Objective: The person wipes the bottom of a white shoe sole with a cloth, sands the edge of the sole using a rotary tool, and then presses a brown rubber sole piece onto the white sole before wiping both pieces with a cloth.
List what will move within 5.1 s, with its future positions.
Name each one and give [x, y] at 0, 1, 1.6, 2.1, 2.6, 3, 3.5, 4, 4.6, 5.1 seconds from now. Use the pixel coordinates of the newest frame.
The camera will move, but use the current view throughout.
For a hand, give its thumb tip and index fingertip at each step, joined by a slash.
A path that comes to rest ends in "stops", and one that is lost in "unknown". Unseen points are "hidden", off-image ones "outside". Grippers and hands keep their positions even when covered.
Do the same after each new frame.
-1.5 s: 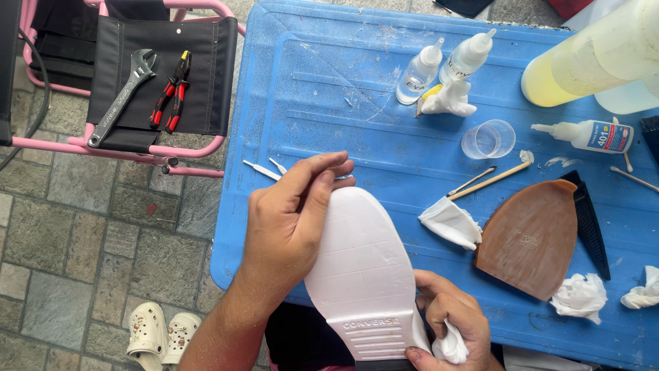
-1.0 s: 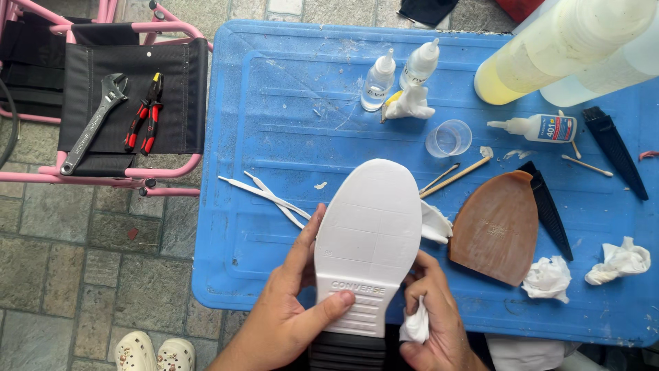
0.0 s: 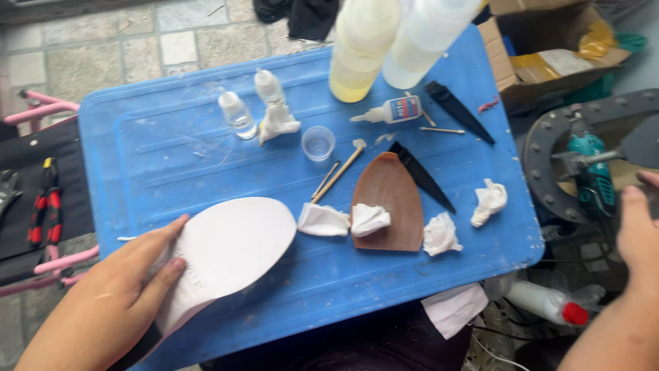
white-soled Converse shoe: [201, 268] [186, 256] [184, 270] [184, 270] [184, 270] [214, 305] [221, 328] [224, 332] [209, 303] [207, 309]
teal rotary tool: [590, 167] [576, 273] [557, 329] [443, 240] [409, 283] [409, 282] [396, 281] [387, 280] [386, 251] [332, 258]
left hand: [187, 271]/[186, 225] [197, 268]/[170, 220] outside/[394, 354] [400, 358]/[385, 297] [229, 311]/[172, 252] [228, 346]/[178, 250] [229, 336]/[228, 282] [231, 334]/[247, 274] [234, 318]/[210, 244] [329, 342]/[257, 279]
right hand: [632, 192]/[646, 177] [554, 273]/[567, 274] [573, 316]/[513, 303] [452, 251]/[411, 219] [398, 313]/[386, 247] [403, 318]/[390, 266] [382, 316]/[380, 271] [375, 311]/[378, 263] [382, 240]/[358, 227] [325, 247]/[310, 225]

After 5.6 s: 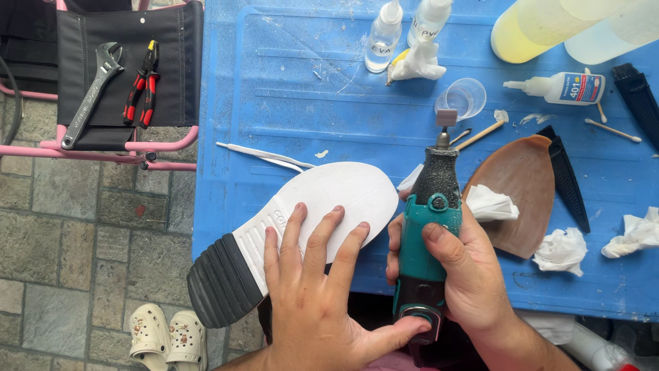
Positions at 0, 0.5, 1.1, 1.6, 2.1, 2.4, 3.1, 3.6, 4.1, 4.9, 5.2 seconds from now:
white-soled Converse shoe: [295, 238] [296, 241] [299, 242] [299, 240] [298, 243] [299, 243] [305, 251] [298, 241] stops
teal rotary tool: [428, 237] [428, 242] [474, 255] [469, 266] [465, 267] [464, 269] [481, 258] [471, 253] [458, 248] [447, 271] [459, 248]
left hand: [423, 329]/[363, 230] [427, 333]/[362, 227] [290, 281]/[256, 202] [285, 279]/[265, 200] [287, 284]/[262, 205] [288, 284]/[262, 204] [298, 294]/[264, 220] [295, 282]/[252, 214] [295, 286]/[254, 215] stops
right hand: [433, 227]/[408, 195] [433, 235]/[408, 197] [453, 280]/[471, 230] [444, 290]/[468, 243] [444, 293]/[463, 240] [442, 295]/[463, 243] [459, 285]/[480, 232] [450, 282]/[469, 226] [440, 275]/[460, 222] [429, 298]/[445, 237] [440, 276]/[462, 222]

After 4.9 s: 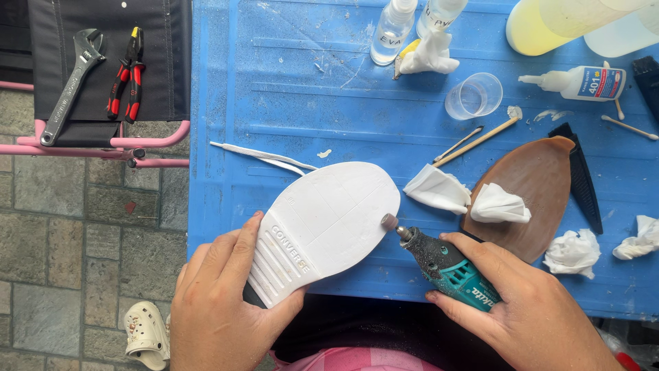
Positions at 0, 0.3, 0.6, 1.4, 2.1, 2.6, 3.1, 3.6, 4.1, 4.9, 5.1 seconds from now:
white-soled Converse shoe: [301, 244] [301, 245] [301, 244] [301, 245] [301, 245] [301, 246] [302, 248] [362, 310] [360, 310] [388, 315] [390, 314]
teal rotary tool: [454, 272] [467, 248] [461, 254] [454, 272] [459, 263] [436, 290] [438, 302] [517, 291] [517, 294] [506, 293] [503, 294]
left hand: [299, 292]/[254, 217] [298, 291]/[255, 217] [298, 291]/[254, 218] [299, 292]/[254, 218] [300, 293]/[253, 220] [301, 294]/[254, 220] [305, 291]/[249, 220] [336, 357]/[337, 276] [331, 362]/[335, 279] [423, 361]/[420, 275] [423, 344]/[424, 274]
right hand: [436, 300]/[452, 236] [446, 277]/[470, 220] [444, 282]/[463, 224] [435, 302]/[452, 239] [439, 293]/[460, 231] [420, 318]/[434, 252] [424, 332]/[434, 264] [518, 320]/[481, 256] [516, 327]/[481, 255] [495, 325]/[471, 254] [494, 329]/[470, 256]

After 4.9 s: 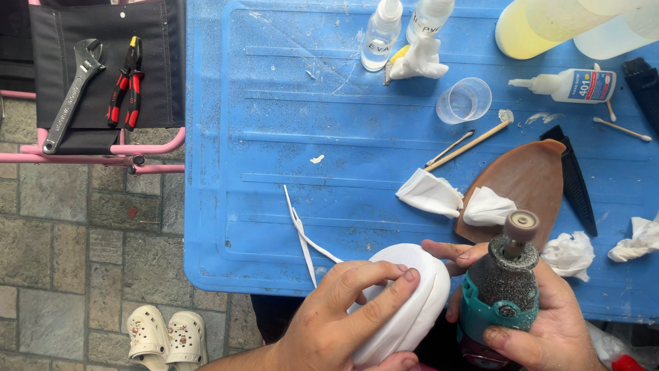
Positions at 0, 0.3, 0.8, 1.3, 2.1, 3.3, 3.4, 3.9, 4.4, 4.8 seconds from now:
white-soled Converse shoe: [381, 319] [383, 318] [379, 318] [375, 322] [301, 236] [307, 238] [308, 238] [311, 241] stops
teal rotary tool: [498, 297] [496, 297] [494, 296] [505, 297] [452, 268] [439, 290] [447, 273] [433, 294] stops
left hand: [416, 365]/[411, 279] [415, 348]/[413, 278] [414, 352]/[408, 280] [334, 354]/[352, 318] [278, 316]/[225, 234] [286, 316]/[250, 247] [287, 316]/[251, 248] [292, 317]/[254, 253] [298, 313]/[259, 256] [299, 314]/[260, 257]
right hand: [488, 329]/[465, 258] [486, 332]/[463, 259] [488, 332]/[461, 258] [497, 324]/[468, 259] [438, 296]/[455, 240] [423, 327]/[430, 248] [432, 314]/[445, 238] [417, 333]/[427, 255] stops

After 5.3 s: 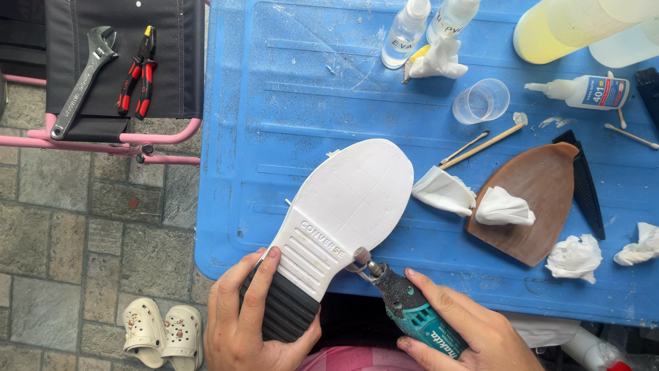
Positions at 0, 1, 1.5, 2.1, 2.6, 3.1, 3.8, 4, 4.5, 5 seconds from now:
white-soled Converse shoe: [326, 236] [324, 237] [323, 238] [314, 260] [324, 261] [323, 262] [324, 261] [325, 261] [325, 262] [319, 265]
teal rotary tool: [420, 313] [434, 293] [452, 272] [440, 269] [424, 264] [392, 285] [405, 274] [384, 292] [404, 274] [411, 290]
left hand: [308, 309]/[274, 251] [306, 309]/[271, 250] [305, 309]/[270, 251] [281, 323]/[245, 270] [297, 322]/[263, 284] [300, 319]/[262, 281] [302, 318]/[264, 282] [303, 320]/[265, 281] [302, 320]/[265, 282] [288, 320]/[250, 279]
right hand: [409, 346]/[414, 271] [421, 327]/[427, 253] [434, 309]/[444, 240] [426, 298]/[442, 228] [412, 287]/[427, 221] [380, 319]/[392, 242] [388, 309]/[403, 233] [374, 325]/[384, 246] [387, 311]/[402, 233] [402, 320]/[412, 245]

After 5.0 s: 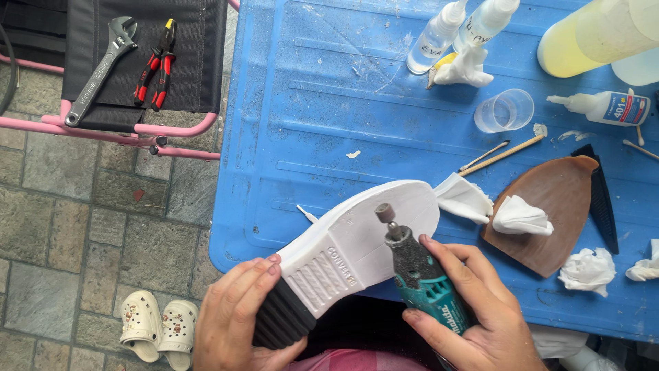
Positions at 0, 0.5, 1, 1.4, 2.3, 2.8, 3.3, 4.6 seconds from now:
white-soled Converse shoe: [335, 260] [324, 240] [323, 235] [323, 235] [309, 235] [409, 240] [381, 252] [446, 309]
crumpled white cloth: [521, 217] [521, 217] [521, 217] [521, 217] [521, 217] [521, 217] [530, 187] [460, 117]
teal rotary tool: [428, 289] [535, 278] [542, 260] [630, 331] outside outside outside hidden
brown rubber sole piece: [543, 214] [543, 214] [543, 214] [543, 214] [543, 214] [543, 214] [543, 214] [500, 223]
left hand: [299, 313]/[267, 269] [305, 309]/[277, 226] outside/[454, 297] outside/[466, 324] [326, 267]/[286, 167] [425, 273]/[466, 182] [515, 211]/[545, 184] [380, 329]/[457, 266]
right hand: [414, 319]/[428, 245] [532, 280]/[534, 223] [555, 262]/[529, 203] [627, 339]/[612, 247] outside outside outside [573, 250]/[608, 242]

